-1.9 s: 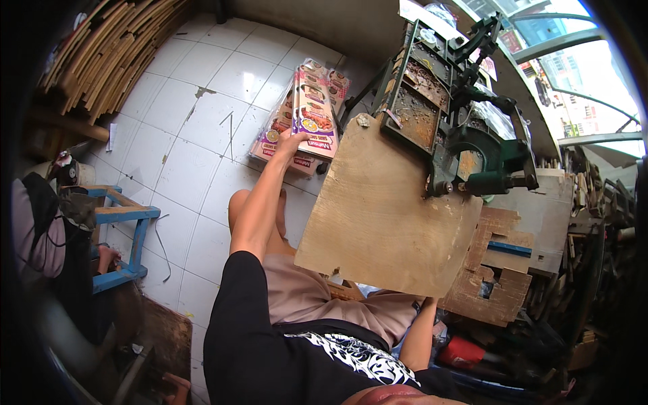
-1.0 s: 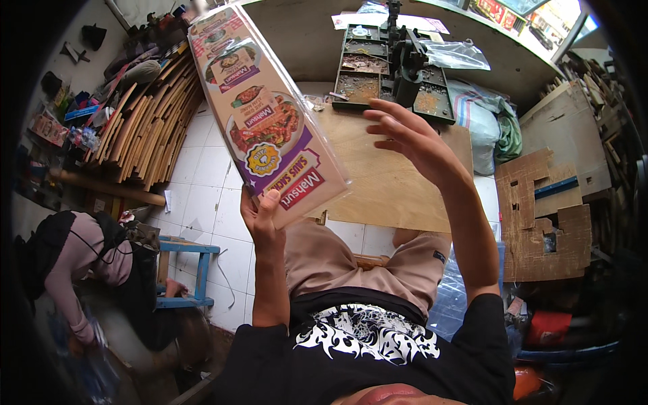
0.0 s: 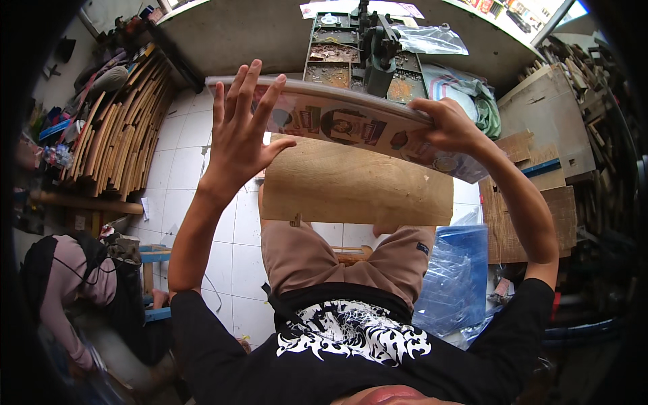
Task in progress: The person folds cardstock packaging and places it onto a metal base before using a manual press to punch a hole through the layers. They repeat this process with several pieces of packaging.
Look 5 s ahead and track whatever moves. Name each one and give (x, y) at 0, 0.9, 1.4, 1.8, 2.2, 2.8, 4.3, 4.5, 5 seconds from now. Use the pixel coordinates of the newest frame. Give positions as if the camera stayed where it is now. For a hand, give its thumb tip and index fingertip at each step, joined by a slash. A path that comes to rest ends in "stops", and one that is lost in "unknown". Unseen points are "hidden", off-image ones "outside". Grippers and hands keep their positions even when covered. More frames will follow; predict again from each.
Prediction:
stack of printed packaging cards: (349, 122) (351, 141) (347, 143) (357, 144) (362, 144) (369, 142) (376, 170) (385, 176) (387, 182)
left hand: (288, 141)/(283, 77) (315, 146)/(315, 112) (310, 148)/(317, 113) (312, 152)/(316, 118) (245, 149)/(217, 115) (226, 121)/(231, 106) (196, 149)/(204, 154) (186, 156)/(195, 159) (180, 160)/(190, 165)
right hand: (418, 134)/(411, 111) (384, 156)/(387, 110) (426, 133)/(446, 105) (500, 166)/(488, 154) (495, 164)/(492, 145) (497, 148)/(485, 134) (499, 168)/(482, 163) (495, 177)/(490, 173) (490, 177)/(487, 172)

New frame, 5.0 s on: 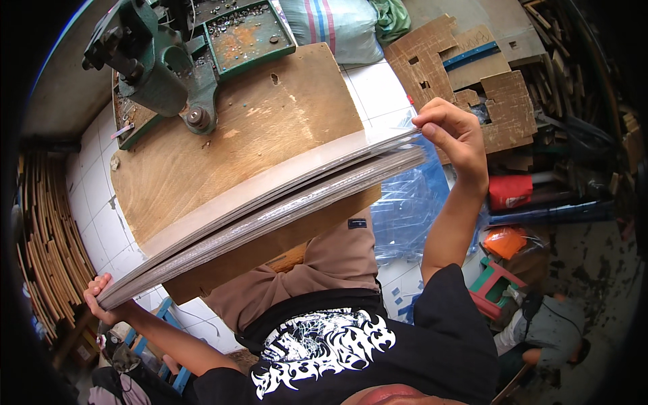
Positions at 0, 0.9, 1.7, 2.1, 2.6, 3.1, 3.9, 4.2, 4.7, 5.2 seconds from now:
right hand: (424, 129)/(417, 121) (423, 140)/(417, 116) (421, 142)/(419, 120) (422, 145)/(428, 130) (420, 134)/(425, 130) (427, 142)/(427, 129) stops

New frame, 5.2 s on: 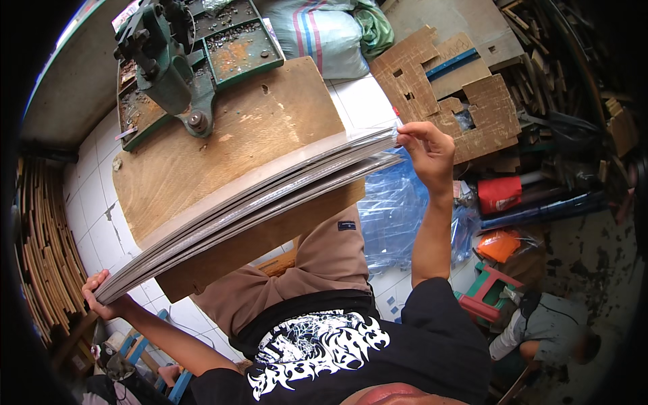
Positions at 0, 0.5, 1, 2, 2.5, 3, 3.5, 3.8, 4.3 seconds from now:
stack of printed packaging cards: (253, 200) (253, 200) (254, 200) (253, 200) (227, 210) (210, 222) (249, 207) stops
right hand: (398, 136)/(399, 129) (403, 140)/(402, 131) (401, 140)/(400, 129) (402, 146)/(399, 123) (403, 130)/(380, 112) (406, 119)/(387, 112) (433, 147)/(410, 127) (433, 148)/(406, 132) (436, 152)/(408, 139)

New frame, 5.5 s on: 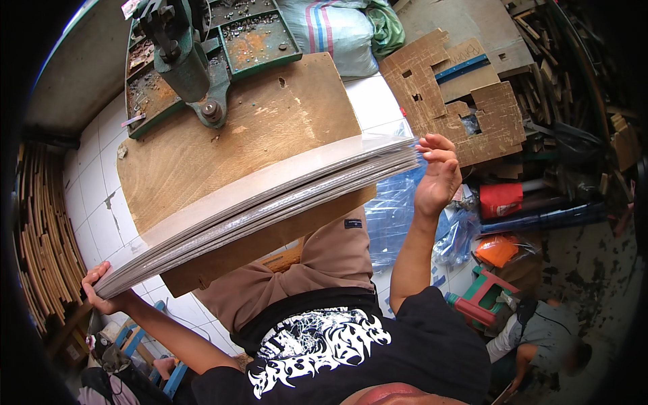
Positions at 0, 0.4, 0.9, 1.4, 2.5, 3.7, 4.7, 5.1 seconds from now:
stack of printed packaging cards: (261, 206) (258, 207) (229, 201) (202, 179) (217, 187) (454, 145) (180, 268) (217, 253)
left hand: (88, 287)/(94, 275) (87, 287)/(94, 274) (82, 271)/(91, 264) (72, 215)/(85, 221) (64, 223)/(87, 235) (370, 299)/(368, 273) (248, 303)/(247, 253) (261, 304)/(224, 237)
right hand: (456, 162)/(426, 156) (457, 160)/(430, 139) (416, 116)/(396, 123) (385, 64)/(372, 76) (409, 70)/(397, 86) unknown

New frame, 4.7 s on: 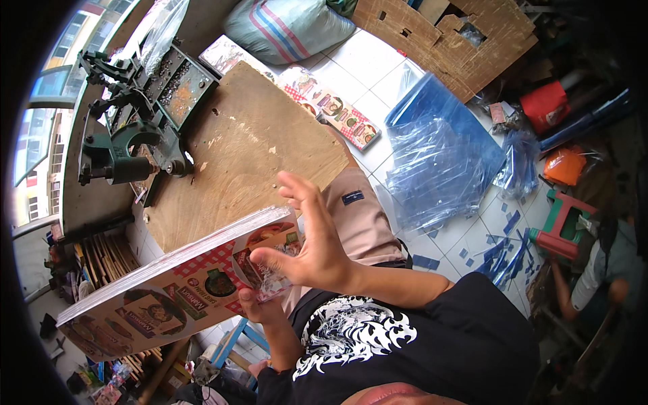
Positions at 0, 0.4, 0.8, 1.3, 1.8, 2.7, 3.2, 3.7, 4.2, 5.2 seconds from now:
stack of printed packaging cards: (182, 286) (190, 271) (209, 263) (249, 241) (233, 199) (220, 200) (220, 202) (223, 212) stops
left hand: (240, 301)/(236, 261) (243, 301)/(220, 253) (179, 352)/(170, 294) (186, 325)/(183, 303) (193, 294)/(207, 288) (168, 255)/(164, 255) (171, 257)/(165, 258) (174, 262)/(167, 263) (173, 273)/(166, 271) (173, 269)/(166, 270)
right hand: (255, 257)/(275, 179) (284, 269)/(260, 227) (307, 253)/(287, 224) (327, 202)/(318, 170) (302, 107)/(309, 100) (280, 83)/(300, 47) (283, 84)/(300, 50) (283, 99)/(300, 62) (276, 115)/(295, 71) (197, 64)/(198, 64)

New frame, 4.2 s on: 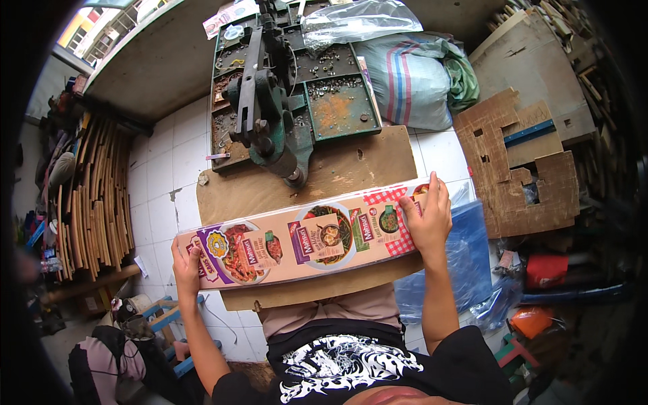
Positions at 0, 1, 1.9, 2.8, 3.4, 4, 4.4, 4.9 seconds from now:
stack of printed packaging cards: (302, 240) (299, 239) (299, 239) (299, 239) (299, 239) (293, 237) (289, 245) (274, 280)
single printed packaging card with gray back: hidden hidden hidden hidden hidden (296, 231) (296, 234) (293, 247)
left hand: (195, 246)/(181, 234) (199, 245)/(183, 233) (199, 241)/(184, 230) (200, 241)/(184, 229) (193, 246)/(179, 244) (179, 250)/(179, 240) (175, 253)/(173, 240) (180, 265)/(169, 246)
right hand: (403, 198)/(436, 175) (362, 85)/(361, 85) (315, 144)/(318, 146) (317, 146)/(323, 140) (390, 126)/(397, 118) (450, 185)/(448, 173) (458, 188)/(455, 172) (509, 214)/(498, 206)

